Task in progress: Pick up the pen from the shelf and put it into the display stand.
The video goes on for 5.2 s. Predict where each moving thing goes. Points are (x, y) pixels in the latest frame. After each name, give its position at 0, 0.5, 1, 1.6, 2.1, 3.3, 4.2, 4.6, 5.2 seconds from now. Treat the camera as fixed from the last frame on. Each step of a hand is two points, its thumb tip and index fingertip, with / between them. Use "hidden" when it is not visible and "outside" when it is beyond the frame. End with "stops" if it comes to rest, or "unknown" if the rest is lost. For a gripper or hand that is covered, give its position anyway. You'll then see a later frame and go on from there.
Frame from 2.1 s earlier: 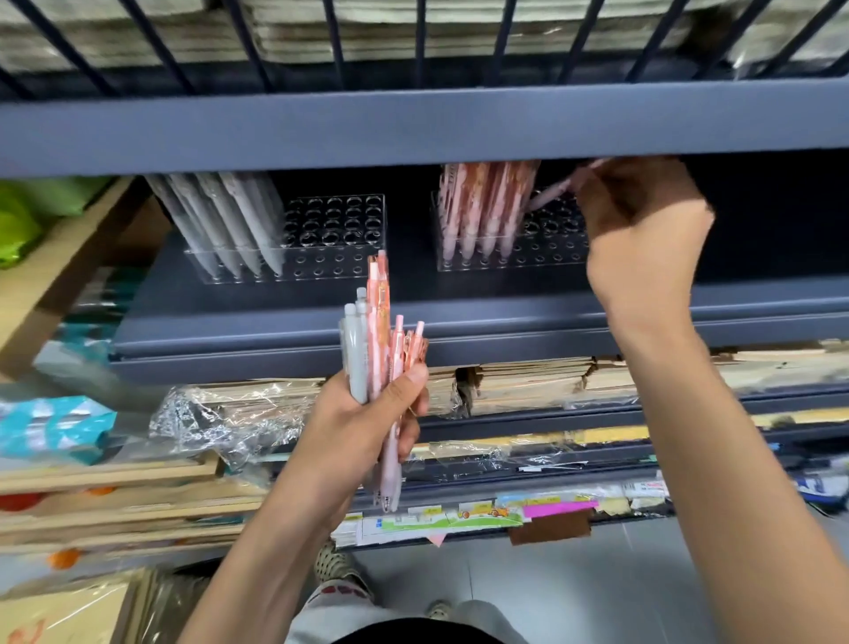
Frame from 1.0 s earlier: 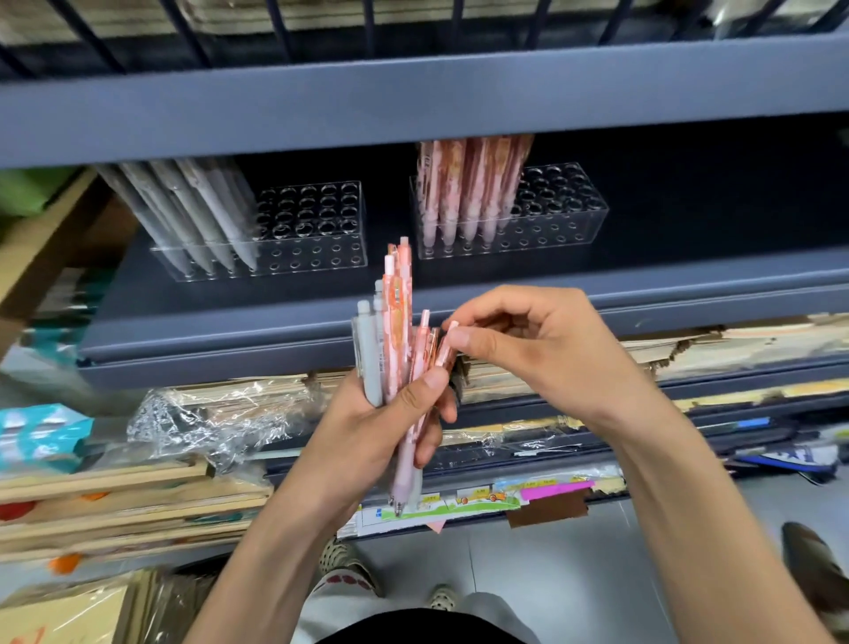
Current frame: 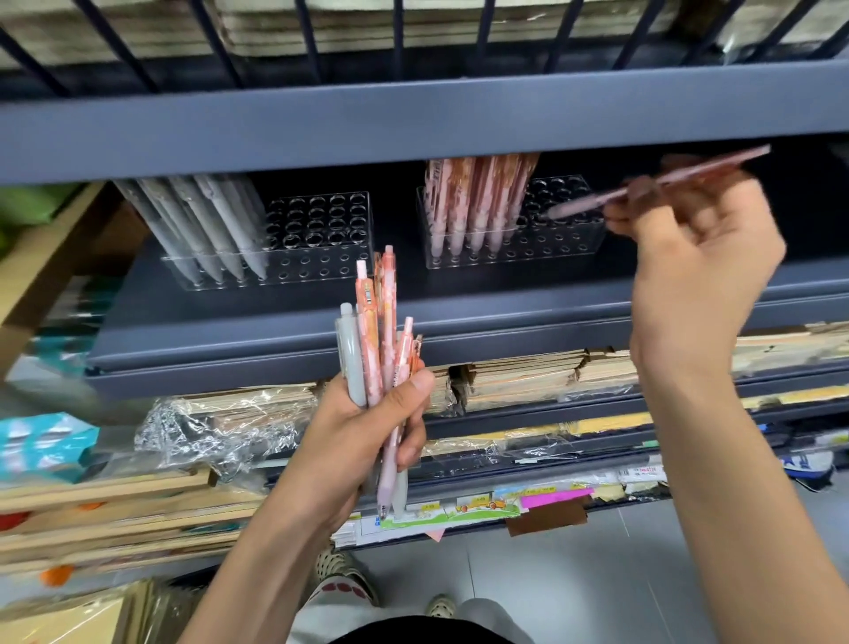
pink patterned pen: (659, 182) (543, 186) (527, 197) stops
pink patterned pen: (395, 412) (358, 419) (353, 429) (358, 435) (450, 344) hidden hidden hidden hidden
pink patterned pen: (389, 325) (350, 329) (337, 343) (333, 363) (370, 364) (433, 366) (569, 269) (579, 161) hidden
pink patterned pen: (369, 345) (329, 345) (316, 366) (308, 379) (342, 382) (397, 378) (424, 383) (394, 369) (387, 367)
light gray pen: hidden hidden hidden hidden hidden (432, 439) (457, 452) (424, 443) (415, 437)
dark gray pen: hidden hidden hidden hidden hidden (418, 384) (449, 407) (415, 398) (408, 387)
light gray pen: (354, 378) (313, 383) (298, 405) (291, 423) (330, 422) (387, 419) (414, 427) (383, 412) (377, 405)
left hand: (431, 381)/(428, 387) (378, 397)/(377, 389) (369, 408)/(377, 406) (370, 424)/(381, 419) (402, 421)/(410, 436) (454, 410)/(439, 432) (477, 435)/(475, 430) (433, 417)/(426, 405) (427, 407)/(417, 399)
right hand: (639, 186)/(657, 173) (575, 158)/(557, 174) (530, 183)/(546, 179) (393, 360)/(388, 368) (454, 344)/(447, 346) (542, 158)/(542, 115) (602, 243)/(593, 246) (649, 155)/(644, 138) (572, 137)/(558, 144)

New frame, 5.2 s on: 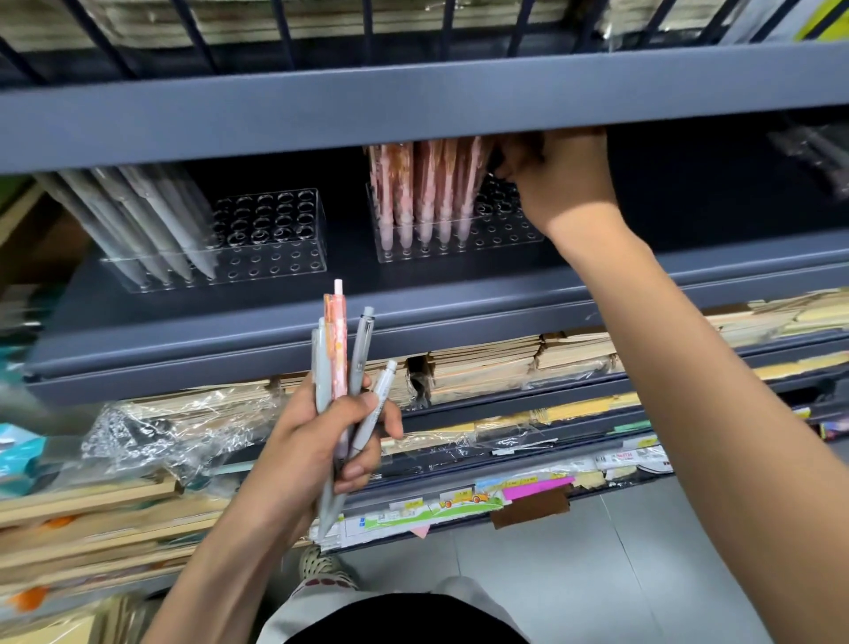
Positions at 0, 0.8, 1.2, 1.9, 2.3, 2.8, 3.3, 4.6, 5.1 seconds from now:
pink patterned pen: (338, 361) (374, 389) (426, 371) (516, 149) (497, 167) (478, 184) hidden hidden hidden
light gray pen: (363, 428) (385, 463) (415, 463) (378, 445) (368, 448) (348, 461) (320, 459) (242, 185) (222, 188)
dark gray pen: (356, 378) (389, 415) (436, 405) (378, 393) (363, 398) (340, 412) (305, 407) (174, 409) (139, 417)
whitish gray pen: hidden hidden hidden (364, 393) (348, 398) (327, 412) (295, 409) (164, 415) (121, 423)
light gray pen: (324, 398) (354, 425) (392, 417) (349, 412) (335, 418) (313, 431) (281, 431) (150, 448) (109, 460)
left hand: (375, 397)/(365, 390) (399, 439)/(393, 425) (440, 438)/(434, 419) (399, 417)/(395, 403) (388, 417)/(388, 402) (366, 428)/(372, 420) (338, 424)/(341, 421) (168, 406)/(210, 422) (144, 411)/(159, 423)
right hand: (509, 129)/(499, 136) (429, 289)/(425, 299) (451, 316)/(447, 320) (576, 136)/(558, 134) unknown

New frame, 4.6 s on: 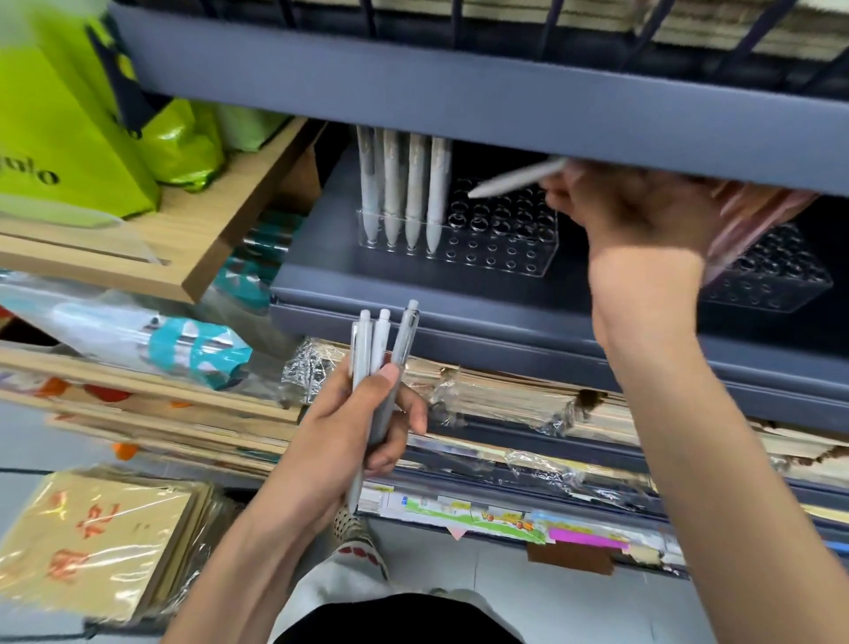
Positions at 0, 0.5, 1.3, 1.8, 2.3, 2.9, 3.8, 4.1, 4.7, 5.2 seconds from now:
light gray pen: (524, 177) (501, 174) (465, 171) (465, 171) (465, 171) hidden hidden hidden hidden hidden
dark gray pen: (394, 372) (382, 374) (387, 387) (474, 341) (548, 179) (468, 179) (465, 172) (465, 172) (465, 172) hidden
whitish gray pen: (375, 372) (353, 371) (362, 386) (399, 403) (355, 382) (341, 367) (422, 419) (467, 376) (504, 176) (467, 185)
light gray pen: (358, 398) (339, 401) (347, 421) (380, 433) (336, 411) (305, 397) (375, 446) (381, 438) (321, 430) (318, 416)
left hand: (391, 367)/(402, 390) (379, 367)/(379, 381) (384, 380)/(390, 393) (414, 394)/(427, 412) (367, 370)/(392, 360) (343, 359)/(347, 367) (414, 422)/(417, 424) (418, 416)/(429, 421) (323, 370)/(361, 404) (316, 370)/(357, 401)

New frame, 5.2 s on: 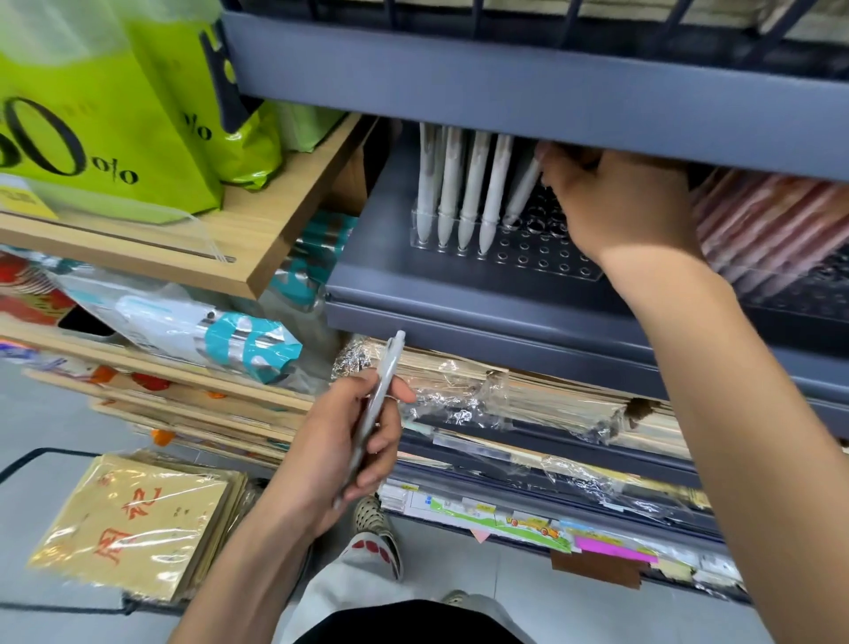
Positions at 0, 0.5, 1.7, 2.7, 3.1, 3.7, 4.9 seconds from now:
light gray pen: (370, 414) (429, 381) (558, 183) (521, 189) (521, 189) (521, 189) hidden
clear acrylic pen stand: (508, 234) (508, 234) (522, 234) (510, 236) (504, 235) (519, 251) hidden
left hand: (368, 368)/(409, 401) (421, 375)/(432, 390) (466, 242)/(434, 178) (440, 232)/(418, 187) (440, 236)/(416, 186) (420, 397)/(441, 410) outside
right hand: (548, 132)/(554, 134) (495, 285)/(492, 284) (576, 154)/(567, 180) (518, 191)/(531, 179) (518, 202)/(529, 181) (752, 434)/(724, 420) outside

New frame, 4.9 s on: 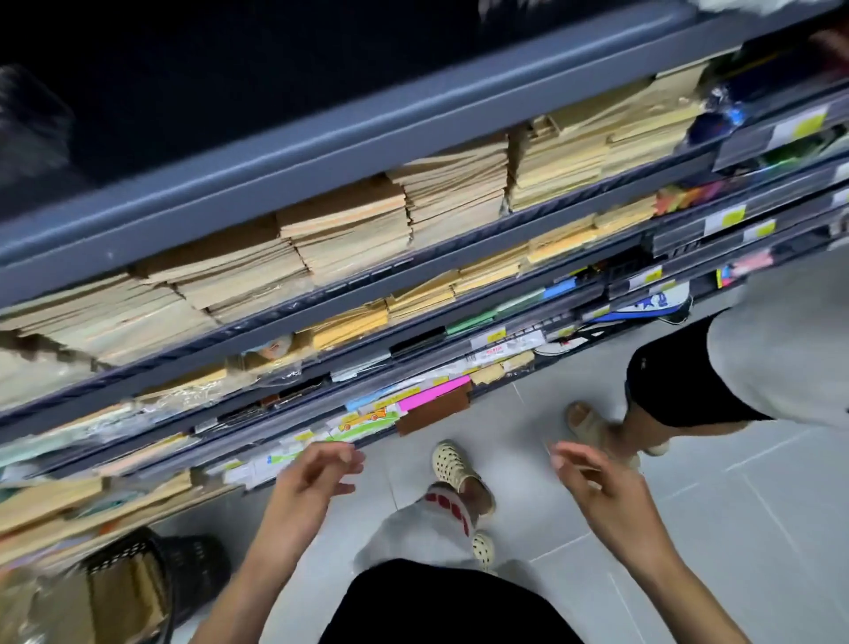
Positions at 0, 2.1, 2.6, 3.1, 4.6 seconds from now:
right hand: (553, 467)/(547, 457) outside outside outside outside

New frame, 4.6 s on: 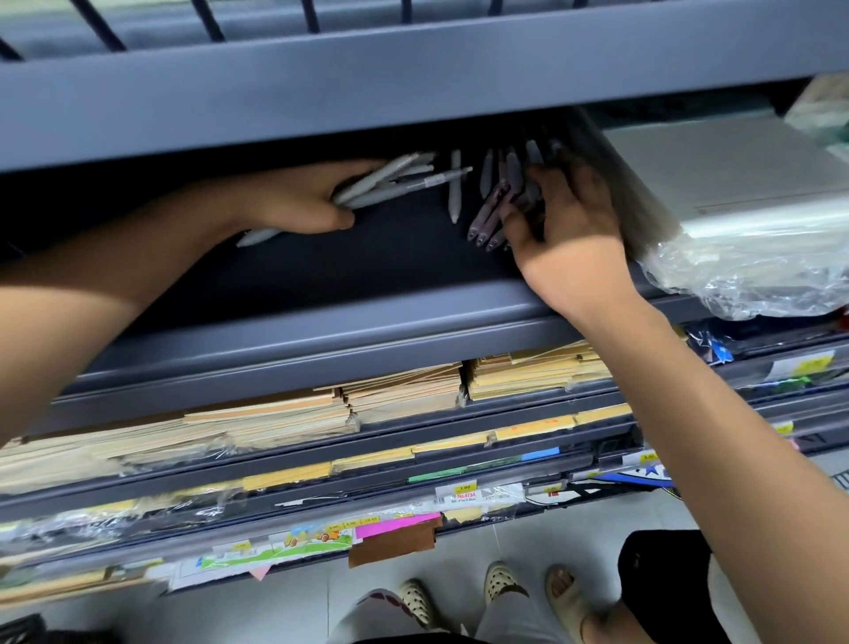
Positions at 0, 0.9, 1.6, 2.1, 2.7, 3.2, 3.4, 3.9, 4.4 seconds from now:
bunch of gray and pink pens: (365, 190) (342, 203) (320, 225) (311, 223) (300, 229) (298, 238) (308, 237) (321, 236) (332, 235)
pale pink pen: hidden hidden (415, 163) (412, 162) (396, 171) (401, 164) (402, 161) (406, 164) (410, 167)
left hand: (344, 223)/(388, 174) (382, 209)/(366, 182) (358, 256)/(349, 181) (338, 245)/(323, 187) (304, 222)/(310, 207) (248, 190)/(221, 202) (251, 191)/(229, 208) (286, 192)/(267, 200) (294, 182)/(257, 209)
right hand: (514, 210)/(533, 170) (466, 196)/(476, 179) (426, 165)/(427, 172) (411, 176)/(416, 187) (411, 172)/(394, 174) (391, 173)/(391, 179) (373, 166)/(374, 182) (371, 174)/(349, 159) (425, 162)/(408, 154)

